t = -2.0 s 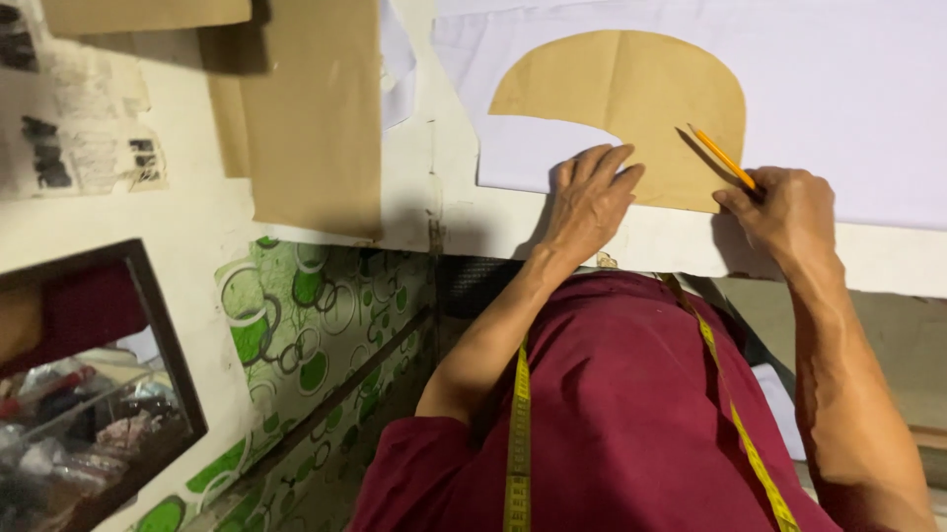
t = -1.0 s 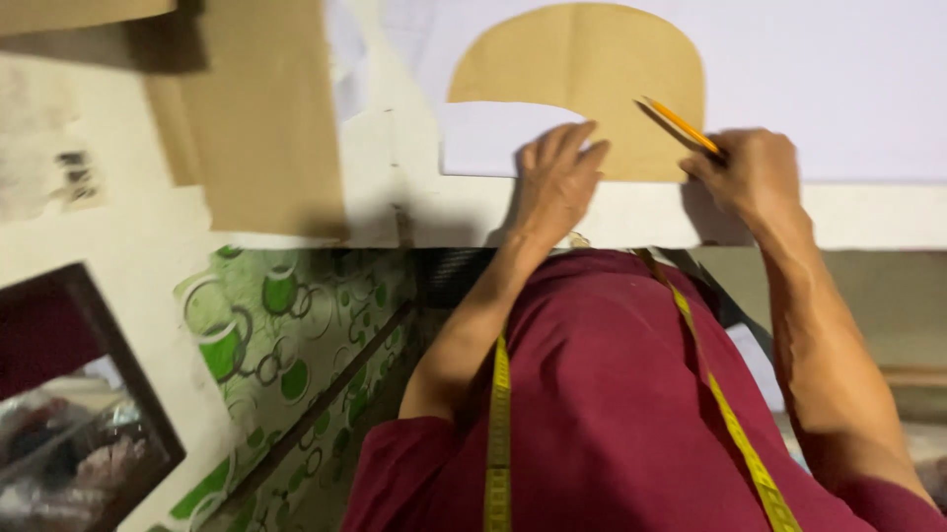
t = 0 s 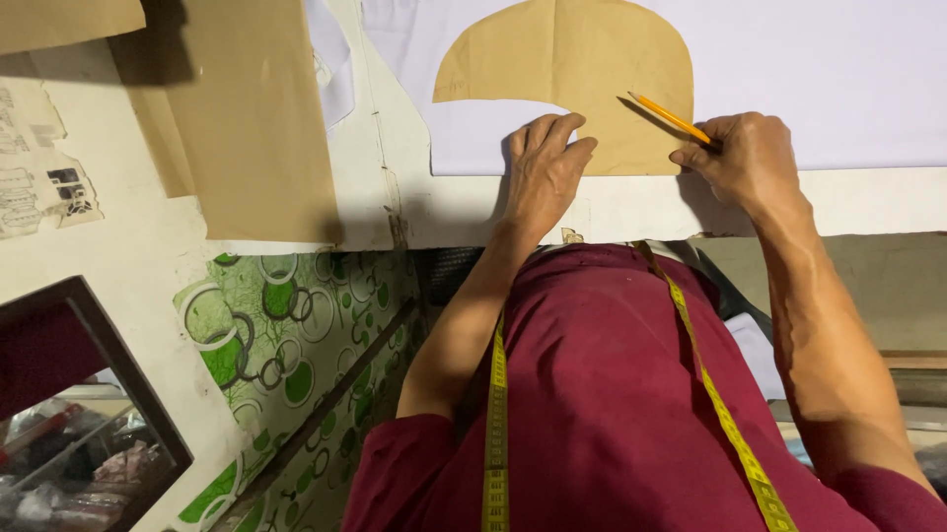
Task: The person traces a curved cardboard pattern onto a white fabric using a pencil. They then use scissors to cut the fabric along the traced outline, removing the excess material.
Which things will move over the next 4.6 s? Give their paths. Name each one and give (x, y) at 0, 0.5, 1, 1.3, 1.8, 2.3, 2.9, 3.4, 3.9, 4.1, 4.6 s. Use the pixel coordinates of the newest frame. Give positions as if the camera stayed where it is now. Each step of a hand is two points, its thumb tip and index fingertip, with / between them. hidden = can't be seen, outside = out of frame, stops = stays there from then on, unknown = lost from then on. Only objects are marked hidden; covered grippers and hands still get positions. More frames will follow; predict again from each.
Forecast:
orange pencil: (673, 120) (669, 122) (653, 118) (674, 88) outside outside stops
large white fabric sheet: (806, 71) (806, 71) (806, 71) (806, 71) (806, 71) (806, 71) (806, 71) outside outside stops
left hand: (581, 156)/(590, 152) (593, 151)/(600, 131) (613, 166)/(612, 106) (618, 164)/(612, 99) (624, 164)/(614, 95) (622, 164)/(614, 91) (624, 166)/(616, 93) (626, 168)/(617, 98) (632, 177)/(620, 106) (636, 172)/(619, 102) (625, 168)/(618, 99)
right hand: (673, 154)/(686, 150) (674, 154)/(684, 155) (656, 140)/(676, 95) (686, 114)/(702, 43) outside outside outside outside outside outside outside

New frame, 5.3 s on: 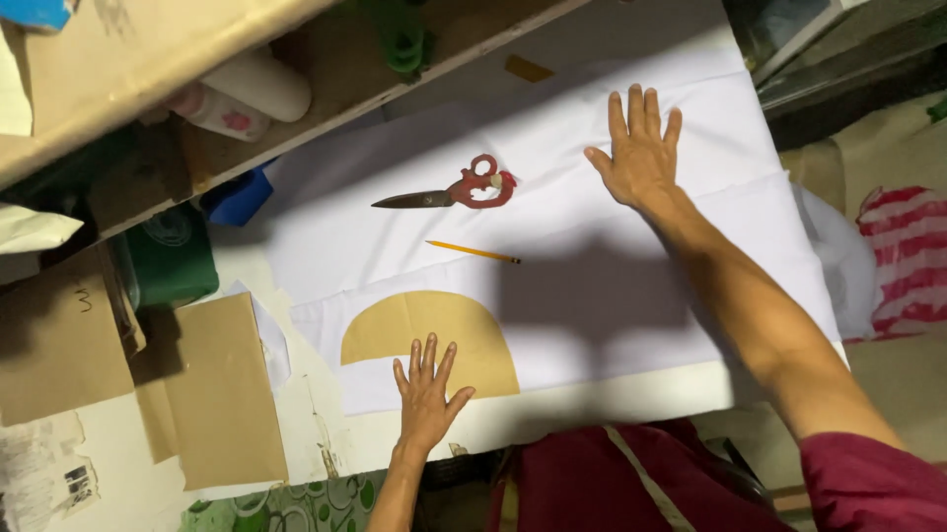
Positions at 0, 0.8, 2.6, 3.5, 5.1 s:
large white fabric sheet: (555, 236) (555, 235) (543, 375) stops
round metal weight: hidden hidden (519, 199) (446, 331) (446, 331)
left hand: (472, 389)/(453, 346) (473, 389)/(454, 346) (472, 394)/(449, 353) (465, 402)/(447, 373) (522, 409)/(497, 371)
right hand: (591, 146)/(618, 97) (562, 117)/(561, 118) (488, 231)/(493, 227) (463, 249)/(466, 238) (573, 176)/(574, 205)

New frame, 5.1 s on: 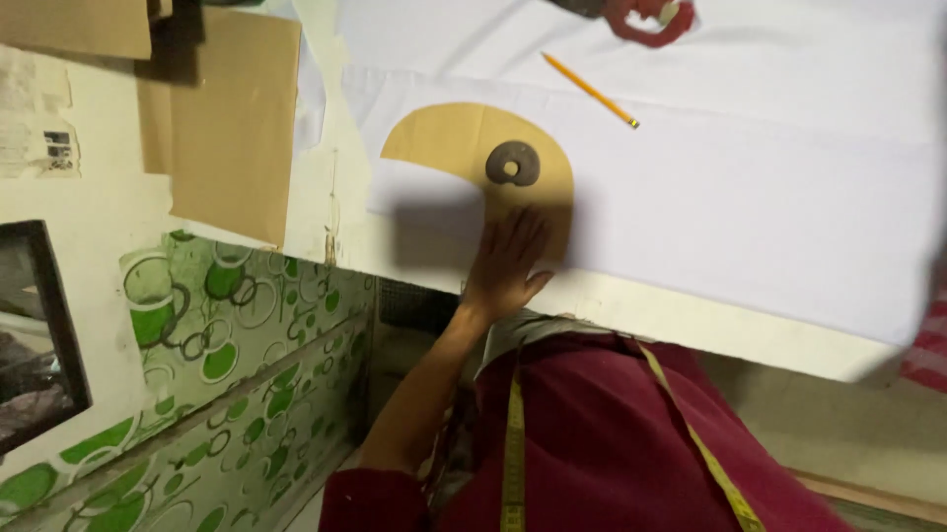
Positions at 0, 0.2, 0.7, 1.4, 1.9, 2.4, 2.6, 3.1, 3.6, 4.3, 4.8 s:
black and yellow scissors: hidden hidden (641, 254) (628, 269) (541, 337) (541, 315) (540, 310) (542, 303) (541, 304) (541, 284) (545, 275)
left hand: (551, 276)/(549, 227) (547, 274)/(540, 225) (531, 284)/(542, 251) (516, 256)/(532, 256) (532, 261)/(532, 262) (530, 261)/(527, 267) (529, 261)/(525, 267) (526, 262)/(525, 265) (527, 230)/(537, 204) (527, 226)/(538, 190) (527, 224)/(537, 189)
right hand: (817, 11)/(784, 56) (771, 155)/(734, 187) (658, 279)/(669, 275) (620, 306)/(658, 281) (535, 364)/(540, 343) (527, 343)/(540, 324) (525, 341)/(539, 321) (524, 334)/(539, 316) (527, 337)/(538, 318) (527, 313)/(539, 297) (530, 302)/(541, 289)

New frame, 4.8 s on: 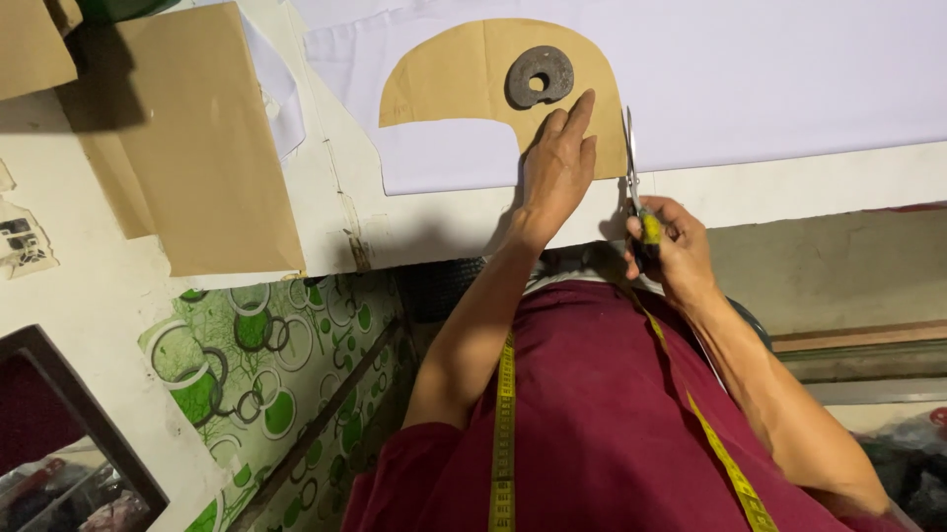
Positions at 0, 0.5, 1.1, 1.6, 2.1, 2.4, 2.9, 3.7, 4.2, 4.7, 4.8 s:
black and yellow scissors: (635, 188) (636, 170) (636, 141) (637, 121) (642, 104) (645, 97) (646, 70) (631, 36) (610, 20) (590, 11) (585, 10)
left hand: (587, 140)/(589, 93) (588, 137)/(589, 91) (591, 134)/(589, 82) (592, 130)/(586, 75) (593, 127)/(583, 74) (592, 125)/(581, 73) (596, 122)/(579, 72) (596, 122)/(580, 74) (594, 125)/(578, 78) (591, 123)/(578, 83) (558, 114)/(552, 84)
right hand: (629, 224)/(633, 207) (635, 206)/(636, 194) (633, 173)/(635, 165) (640, 153)/(638, 148) (651, 128)/(646, 124) (656, 134)/(654, 117) (675, 104)/(658, 86) (667, 63)/(642, 45) (650, 41)/(624, 28) (642, 15)/(603, 13) (635, 23)/(601, 14)

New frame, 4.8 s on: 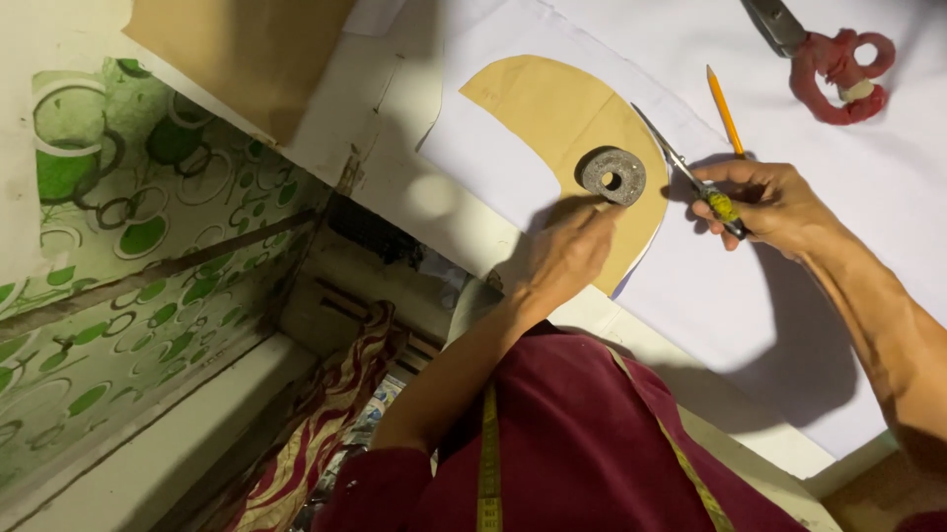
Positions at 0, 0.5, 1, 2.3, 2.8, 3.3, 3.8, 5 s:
black and yellow scissors: (685, 167) (676, 145) (665, 120) (613, 72) (595, 54) (579, 43) (561, 33) (521, 37)
left hand: (605, 226)/(621, 202) (582, 140)/(565, 84) (583, 142)/(556, 81) (583, 143)/(537, 81) (583, 138)/(537, 78) (583, 139)/(537, 77) (580, 134)/(535, 76) (583, 129)/(534, 74)
right hand: (707, 212)/(692, 181) (705, 187)/(686, 154) (703, 159)/(674, 125) (669, 103)/(630, 68) (656, 75)/(610, 43) (640, 49)/(593, 29) (631, 15)/(573, 16) (573, 24)/(532, 22)

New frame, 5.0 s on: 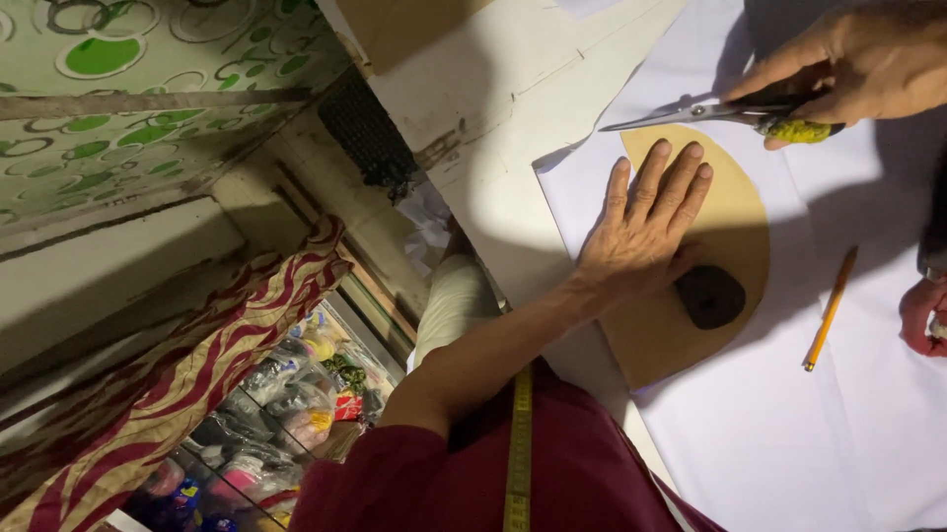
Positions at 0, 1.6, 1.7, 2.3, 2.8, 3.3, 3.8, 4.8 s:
curved cardboard pattern: (703, 229) (703, 229) (703, 229) (696, 251) (688, 260) (669, 264) (669, 264) (681, 279)
black and yellow scissors: (710, 112) (720, 331) (717, 333) (719, 333) (720, 334) (737, 317) (720, 322) (518, 216)
cut white fabric piece: hidden (610, 230) (610, 230) (611, 229) (604, 236) (591, 261) (587, 265) (604, 272)
left hand: (713, 244)/(708, 169) (615, 265)/(669, 225) (612, 267)/(667, 228) (603, 276)/(663, 237) (604, 278)/(662, 240) (593, 307)/(635, 259) (553, 161)/(609, 166) (576, 117)/(633, 137)
right hand: (780, 142)/(730, 102) (663, 354)/(695, 346) (666, 352)/(692, 346) unknown

